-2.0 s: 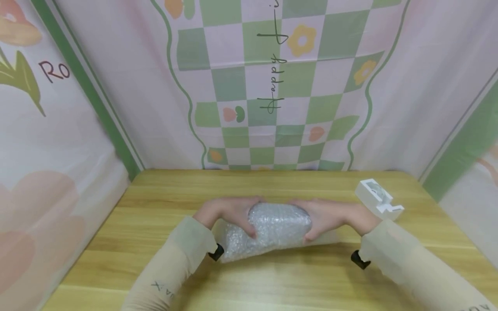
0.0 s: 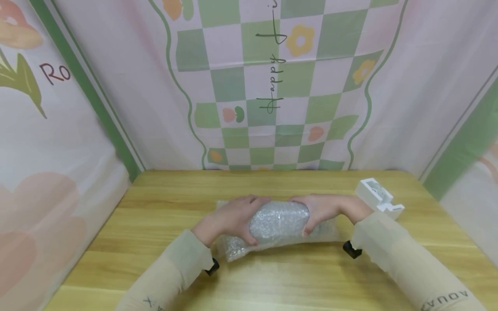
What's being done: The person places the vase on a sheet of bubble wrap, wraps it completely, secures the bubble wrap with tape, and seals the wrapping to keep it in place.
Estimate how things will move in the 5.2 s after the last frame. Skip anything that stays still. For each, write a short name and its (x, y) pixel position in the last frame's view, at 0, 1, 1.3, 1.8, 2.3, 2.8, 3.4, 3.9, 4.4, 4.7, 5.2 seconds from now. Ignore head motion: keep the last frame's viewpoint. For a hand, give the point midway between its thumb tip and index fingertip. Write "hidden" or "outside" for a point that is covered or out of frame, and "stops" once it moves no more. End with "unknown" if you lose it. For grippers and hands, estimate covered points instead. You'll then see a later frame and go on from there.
right hand: (304, 220) (305, 214) (307, 216) (306, 213) (308, 213) (309, 213) (308, 213) (309, 209) (332, 191) (349, 184) (380, 182)

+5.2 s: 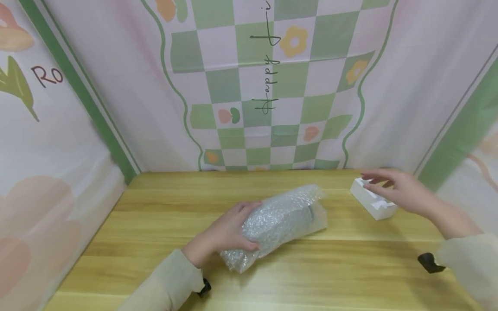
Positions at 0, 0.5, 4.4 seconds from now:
right hand: (374, 180) (393, 188) (408, 215)

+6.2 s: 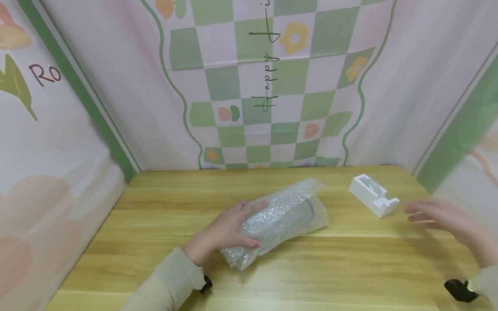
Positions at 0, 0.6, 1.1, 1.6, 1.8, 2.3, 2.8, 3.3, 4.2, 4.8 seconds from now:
piece of clear tape: (405, 208) (309, 197) (292, 211) (292, 211) (292, 211) (292, 212) (292, 212) (292, 212) hidden hidden
right hand: (410, 209) (325, 194) (303, 207) (302, 212) (302, 213) (304, 217) (307, 222) (300, 215) (319, 206) (382, 180)

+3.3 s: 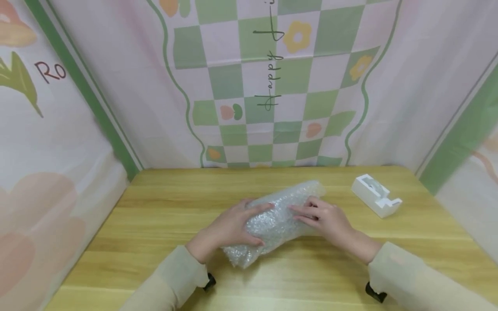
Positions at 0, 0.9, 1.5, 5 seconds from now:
right hand: (302, 215) (321, 206) (384, 181) unknown

